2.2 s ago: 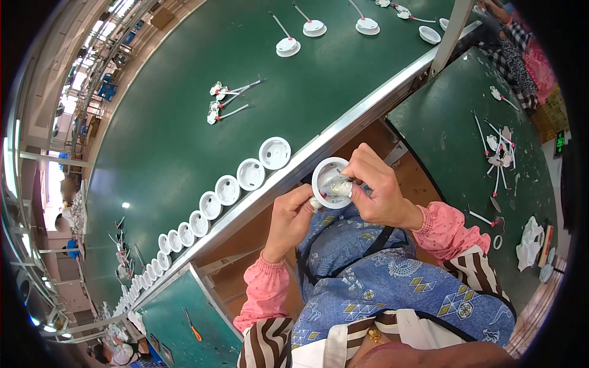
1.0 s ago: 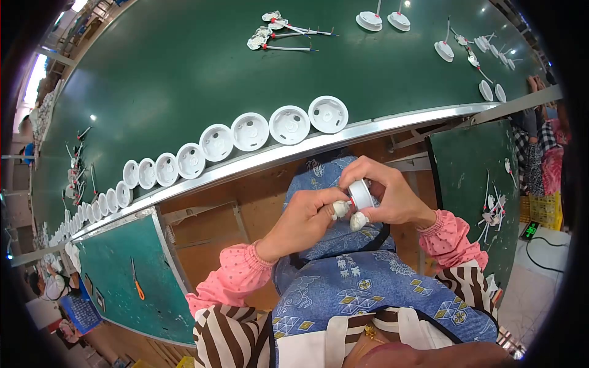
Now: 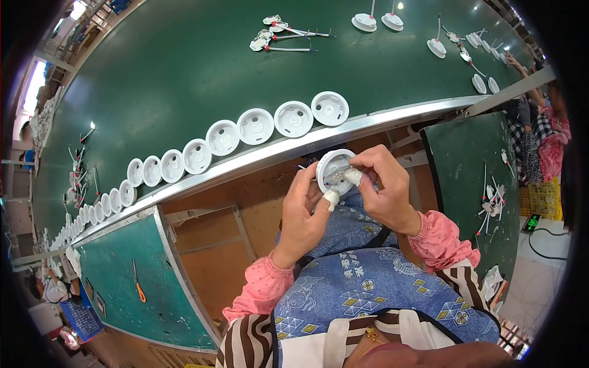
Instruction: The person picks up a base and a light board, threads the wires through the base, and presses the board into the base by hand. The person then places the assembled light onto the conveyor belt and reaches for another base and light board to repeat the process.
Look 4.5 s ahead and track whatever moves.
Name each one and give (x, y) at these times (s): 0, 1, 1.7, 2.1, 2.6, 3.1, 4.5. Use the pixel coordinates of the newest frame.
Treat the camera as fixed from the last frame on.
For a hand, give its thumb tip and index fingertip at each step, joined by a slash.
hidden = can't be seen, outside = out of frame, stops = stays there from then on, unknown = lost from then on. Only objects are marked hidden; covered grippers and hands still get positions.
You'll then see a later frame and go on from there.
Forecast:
white round lamp base: (336, 172) (332, 188) (334, 191) (335, 183) (330, 190) (336, 189) (344, 194)
light board with wire: (337, 175) (331, 190) (332, 192) (333, 184) (328, 187) (332, 187) (341, 186)
left hand: (333, 193)/(322, 161) (325, 188)/(326, 172) (326, 192)/(325, 171) (325, 183)/(329, 162) (316, 188)/(321, 170) (322, 187)/(324, 166) (322, 194)/(331, 185)
right hand: (360, 175)/(356, 164) (345, 180)/(332, 167) (341, 185)/(338, 174) (340, 176)/(343, 170) (339, 185)/(339, 176) (340, 183)/(340, 174) (343, 171)/(332, 174)

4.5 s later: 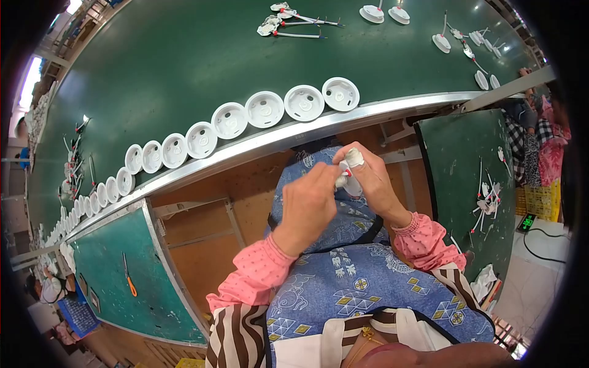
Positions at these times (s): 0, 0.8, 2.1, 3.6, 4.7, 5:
white round lamp base: (352, 179) (347, 182) (300, 125) (215, 49) stops
light board with wire: (347, 173) (344, 171) (308, 95) hidden hidden hidden
light board with wire: hidden hidden hidden (315, 117) (370, 166) (384, 167)
left hand: (328, 181)/(337, 172) (314, 182)/(322, 174) (247, 86)/(258, 81) (290, 153)/(300, 157) (305, 186)/(307, 176) (305, 206)/(317, 196)
right hand: (350, 158)/(338, 161) (347, 155)/(333, 170) (366, 120)/(331, 119) (350, 117)/(318, 90) (372, 151)/(365, 155) (389, 155)/(381, 161)

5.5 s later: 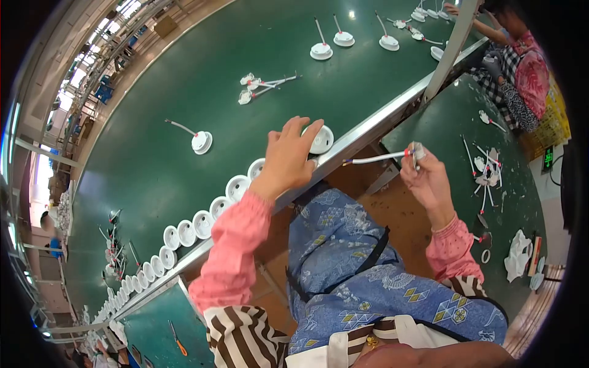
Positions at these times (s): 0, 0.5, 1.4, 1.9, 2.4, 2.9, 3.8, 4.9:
white round lamp base: (321, 139) (326, 122) (311, 166) (321, 197) (320, 202) (329, 214) (315, 240) (309, 245)
light board with wire: (414, 155) (410, 154) (354, 183) (320, 200) (322, 207) (330, 218) (320, 237) (313, 243)
left hand: (307, 160)/(319, 125) (323, 138)/(318, 108) (307, 190)/(307, 144) (318, 223)/(318, 171) (321, 225)/(310, 175) (318, 230)/(318, 222) (295, 252)/(306, 250) (292, 256)/(297, 249)
right hand: (418, 151)/(411, 151) (414, 148)/(408, 149) (356, 177)/(349, 175) (335, 196)/(327, 189) (333, 206)/(329, 200) (337, 218)/(332, 212) (316, 260)/(298, 236) (307, 265)/(291, 239)

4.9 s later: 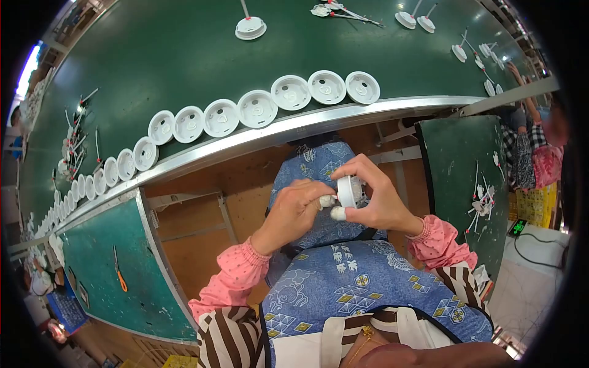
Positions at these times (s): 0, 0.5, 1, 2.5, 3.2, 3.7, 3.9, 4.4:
white round lamp base: (348, 191) (328, 178) (329, 174) (323, 184) (317, 178) (314, 179) (313, 182) (316, 172)
light board with wire: (357, 190) (329, 178) (329, 174) (321, 183) (316, 176) (313, 177) (312, 179) (315, 169)
left hand: (321, 197)/(330, 191) (328, 200)/(316, 164) (324, 184)/(319, 162) (311, 186)/(311, 163) (305, 178)/(308, 158) (302, 178)/(306, 160) (301, 180)/(305, 160) (307, 174)/(308, 150)
right hand: (340, 212)/(338, 177) (349, 195)/(341, 153) (348, 172)/(345, 166) (329, 176)/(328, 168) (324, 173)/(326, 168) (321, 174)/(322, 167) (320, 175)/(322, 171) (322, 166)/(323, 163)

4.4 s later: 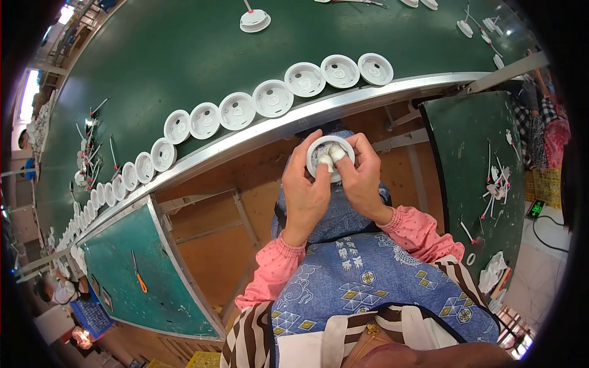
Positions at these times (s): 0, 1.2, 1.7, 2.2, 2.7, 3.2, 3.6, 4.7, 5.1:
white round lamp base: (330, 158) (297, 140) (210, 30) stops
light board with wire: (329, 155) (297, 141) hidden hidden hidden hidden hidden hidden hidden
light board with wire: hidden hidden hidden hidden (116, 155) (161, 113) (287, 111) (330, 146) (351, 142)
left hand: (322, 160)/(321, 137) (277, 140)/(282, 103) (210, 37)/(207, 19) (217, 91)/(226, 67) (113, 158)/(109, 158) (126, 111)/(129, 90) (252, 145)/(261, 134) (285, 177)/(291, 172) (276, 178)/(285, 172)
right hand: (336, 152)/(337, 149) (334, 144)/(326, 120) (388, 96)/(382, 85) (355, 5)/outside (365, 7)/outside (280, 53)/(252, 27) (290, 116)/(281, 107) (335, 144)/(319, 139) (361, 141)/(346, 131)

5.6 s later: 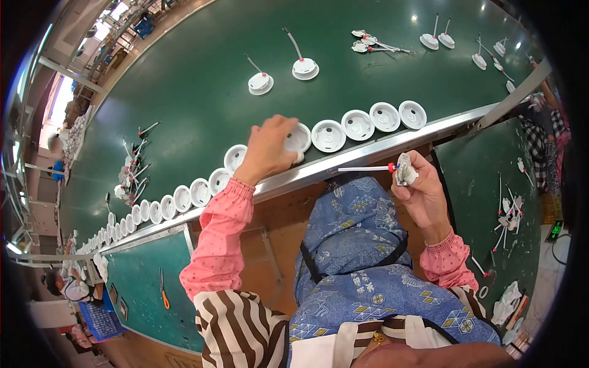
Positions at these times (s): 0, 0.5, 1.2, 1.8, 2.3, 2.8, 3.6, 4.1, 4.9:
white round lamp base: (296, 138) (297, 125) (311, 147) (323, 180) (323, 186) (326, 191) (337, 202) (334, 206) (341, 221)
light board with wire: (403, 169) (386, 146) (347, 167) (324, 185) (324, 191) (324, 195) (342, 207) (334, 212) (352, 227)
left hand: (298, 155)/(294, 124) (299, 145)/(287, 109) (306, 172)/(300, 124) (321, 203)/(314, 155) (328, 204)/(311, 163) (328, 207)/(318, 168) (317, 215)/(313, 177) (320, 219)/(325, 207) (325, 231)/(334, 223)
right hand: (410, 172)/(403, 164) (392, 145)/(386, 139) (351, 170)/(349, 160) (334, 188)/(334, 176) (340, 191)/(340, 180) (340, 197)/(337, 186) (350, 211)/(349, 204) (353, 216)/(351, 207) (341, 238)/(326, 208)

